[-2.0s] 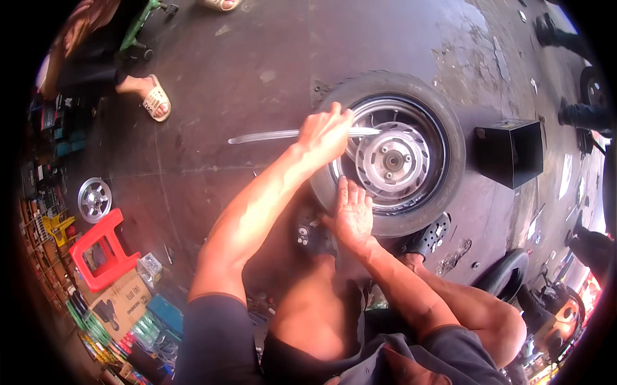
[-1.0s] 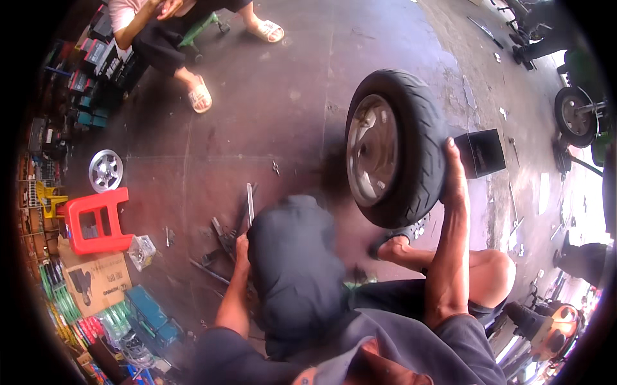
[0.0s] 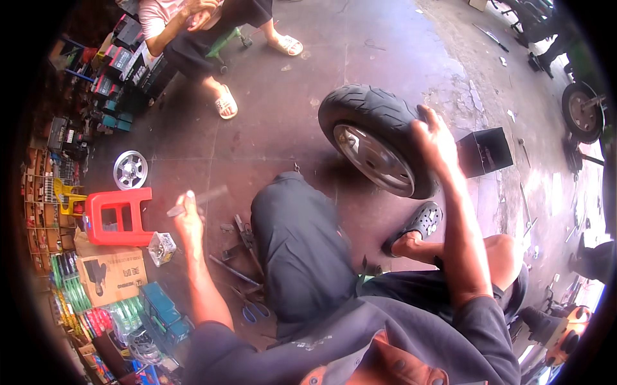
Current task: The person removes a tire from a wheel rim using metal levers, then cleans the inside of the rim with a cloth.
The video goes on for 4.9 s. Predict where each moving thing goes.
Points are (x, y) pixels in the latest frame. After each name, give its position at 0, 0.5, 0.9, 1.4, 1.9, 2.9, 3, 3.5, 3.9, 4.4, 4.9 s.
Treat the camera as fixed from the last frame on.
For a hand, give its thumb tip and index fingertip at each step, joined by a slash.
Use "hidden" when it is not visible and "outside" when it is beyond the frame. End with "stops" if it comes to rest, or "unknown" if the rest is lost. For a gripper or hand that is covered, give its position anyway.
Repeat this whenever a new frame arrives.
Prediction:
black rubber tire: (386, 116) (379, 127) (402, 138) (413, 142) (417, 125) (455, 143) (421, 151) (375, 146) (365, 136) (348, 133) (348, 129)
silver wheel rim: (373, 160) (377, 171) (387, 172) (396, 173) (399, 165) (422, 169) (384, 183) (355, 185) (349, 178) (342, 180) (343, 178)
flat metal tire lever: (197, 201) (319, 100) (365, 105) (387, 112) (376, 103) (455, 111) (435, 118) (371, 108) (324, 178) (320, 219) (326, 216)
left hand: (188, 193)/(193, 195) (333, 111)/(329, 97) (377, 105)/(370, 96) (399, 108)/(393, 98) (386, 107)/(382, 94) (450, 108)/(442, 95) (453, 106)/(444, 96) (382, 111)/(375, 104) (289, 177)/(306, 154) (319, 236)/(331, 227) (305, 258)/(320, 229)
right hand: (411, 123)/(427, 107) (403, 156)/(421, 116) (390, 171)/(387, 170) (400, 159)/(391, 157) (413, 141)/(402, 142) (425, 168)/(415, 160) (425, 172)/(414, 165) (374, 170)/(366, 165) (373, 158)/(365, 155) (369, 153)/(364, 150) (363, 151)/(357, 150)

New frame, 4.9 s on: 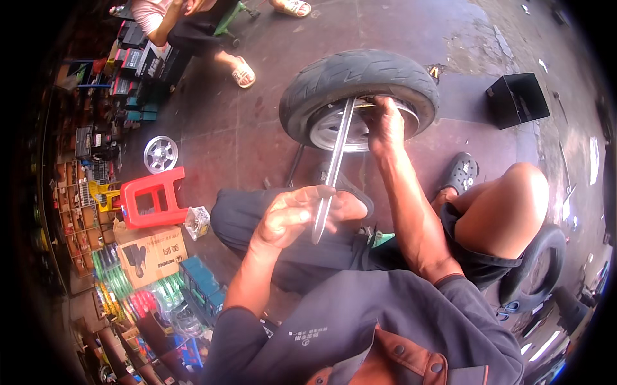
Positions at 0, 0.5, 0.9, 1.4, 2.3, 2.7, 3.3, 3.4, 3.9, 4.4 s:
black rubber tire: (359, 74) (358, 73) (355, 66) (355, 73) (341, 71) (342, 72) (350, 69) stops
silver wheel rim: (361, 126) (360, 124) (357, 118) (359, 122) (348, 122) (348, 123) (358, 120) stops
flat metal tire lever: (335, 166) (340, 150) (336, 144) (339, 151) (346, 147) stops
left hand: (313, 212)/(331, 180) (337, 197)/(323, 176) (335, 191)/(321, 170) (338, 203)/(324, 182) (347, 199)/(333, 176) stops
right hand: (379, 95)/(372, 95) (375, 97)/(368, 96) (372, 99)/(364, 98) (373, 126)/(372, 124) (368, 103)/(372, 96) (370, 102)/(377, 93) (384, 114)/(374, 116) stops

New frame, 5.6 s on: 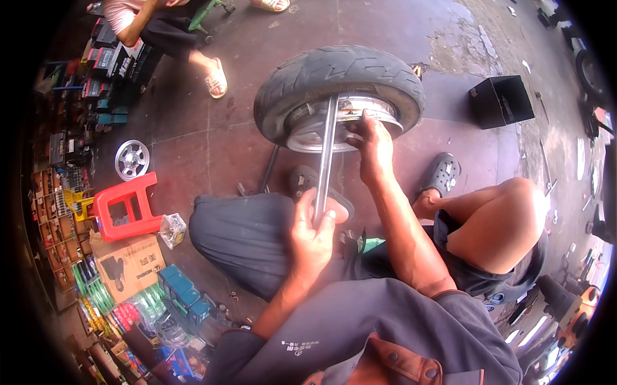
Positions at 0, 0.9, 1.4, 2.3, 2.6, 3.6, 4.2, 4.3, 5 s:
black rubber tire: (339, 70) (337, 68) (333, 68) (296, 85) (296, 79) (297, 104) (303, 105) (305, 104) (303, 172)
silver wheel rim: (343, 123) (341, 123) (340, 122) (334, 136) (337, 131) (352, 119) (354, 108) (353, 107) (351, 115)
flat metal tire lever: (326, 157) (326, 155) (325, 152) (273, 137) (291, 122) (316, 106) (321, 104) (324, 96) (364, 80)
left hand: (331, 212)/(314, 188) (331, 210)/(315, 187) (329, 204)/(312, 184) (232, 174)/(227, 160) (243, 164)/(248, 145) (252, 123)/(266, 101) (256, 130)/(256, 118) (258, 119)/(269, 102) (303, 84)/(310, 61)
right hand: (366, 112)/(357, 112) (363, 103)/(353, 104) (351, 106)/(345, 106) (341, 114)/(331, 121) (340, 102)/(328, 111) (342, 137)/(343, 124) (357, 121)/(366, 115) (352, 119)/(362, 114) (332, 127)/(335, 123)

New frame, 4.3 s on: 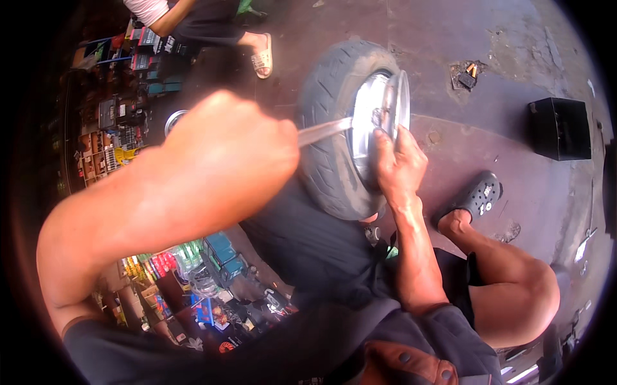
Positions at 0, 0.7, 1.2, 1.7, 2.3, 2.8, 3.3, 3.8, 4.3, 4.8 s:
black rubber tire: (328, 111) (319, 183) (314, 134) (341, 116) (398, 42) (387, 34) (382, 28) (361, 30) (392, 21) (372, 152)
silver wheel rim: (381, 117) (379, 125) (381, 124) (400, 107) (400, 93) (393, 86) (388, 81) (389, 88) (399, 77) (416, 103)
flat metal tire lever: (316, 133) (349, 129) (384, 127) (358, 38) (347, 153) (355, 119) (349, 112) (298, 91) (333, 115) (390, 161)
left hand: (243, 165)/(254, 146) (266, 147)/(271, 122) (283, 84)/(277, 66) (268, 102)/(242, 107) (321, 206)/(319, 199) (347, 162)/(342, 155) (341, 155)/(336, 150) (234, 129)/(232, 118) (282, 116)/(291, 103) (265, 142)/(271, 127)
right hand: (377, 132)/(392, 124) (354, 138)/(361, 132) (341, 141)/(349, 133) (386, 109)/(387, 106) (432, 60)/(426, 57) (418, 57)/(415, 51) (408, 54)/(408, 49) (400, 58)/(396, 59) (378, 82)/(403, 83) (423, 112)/(431, 114)

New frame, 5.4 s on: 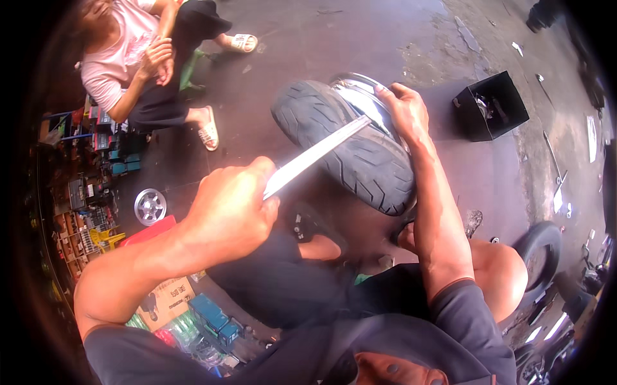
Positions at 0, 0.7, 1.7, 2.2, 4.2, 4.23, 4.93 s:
black rubber tire: (342, 149) (346, 126) (353, 117) (333, 113) (345, 106) (344, 106) (326, 107)
silver wheel rim: (366, 101) (354, 72) (353, 65) (344, 71) (355, 70) (354, 71) (346, 72)
flat metal tire lever: (313, 156) (333, 134) (297, 99) (324, 98) (350, 107) (349, 106) (336, 130)
left hand: (270, 202)/(260, 190) (310, 183)/(300, 174) (270, 129)/(273, 104) (296, 142)/(286, 135) (324, 145)/(318, 135) (325, 144)/(319, 135) (302, 173)/(296, 164)
right hand: (380, 88)/(385, 94) (373, 43)/(382, 42) (357, 65)/(381, 59) (361, 55)/(375, 65) (365, 51)/(384, 67) (365, 51)/(384, 66) (366, 58)/(390, 70)

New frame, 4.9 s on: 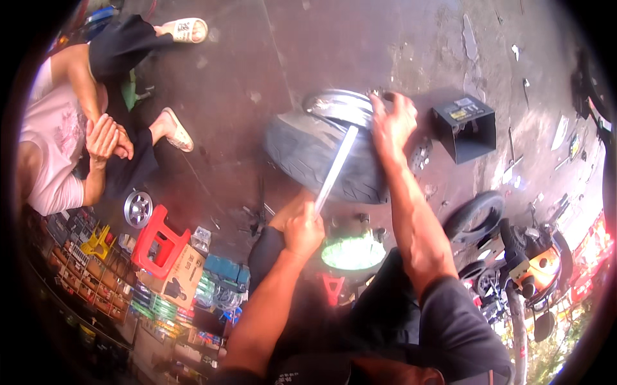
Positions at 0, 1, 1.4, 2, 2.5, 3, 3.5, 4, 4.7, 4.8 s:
black rubber tire: (326, 156) (337, 105) (325, 105) (327, 102) (322, 117) (343, 152) (351, 177) (357, 180) (359, 159) (360, 160)
silver wheel rim: (340, 107) (337, 138) (339, 142) (354, 135) (335, 148) (348, 110) (359, 129) (356, 130) (365, 109) (363, 110)
flat metal tire lever: hidden (276, 220) (276, 220) (278, 207) (296, 218) (272, 238) (323, 195) (323, 178) (347, 158) (347, 158)
flat metal tire lever: (335, 171) (378, 128) hidden hidden hidden (371, 164) (361, 187) (350, 189) (375, 165) (376, 167)
left hand: (317, 218)/(312, 215) (370, 163)/(368, 158) (327, 183)/(331, 185) (288, 211)/(280, 213) (299, 231)/(294, 227) (265, 278)/(260, 251) (297, 229)/(300, 202) (300, 197)/(306, 172) (339, 197)/(336, 174) (340, 200)/(337, 177)
right hand: (366, 100)/(385, 101) (380, 143)/(372, 153) (385, 144)/(387, 149) (392, 171)/(391, 178) (378, 185)/(380, 193) (352, 193)/(358, 195) (343, 220)/(351, 220) (334, 221)/(343, 224) (361, 199)/(366, 198) (361, 201)/(367, 199)

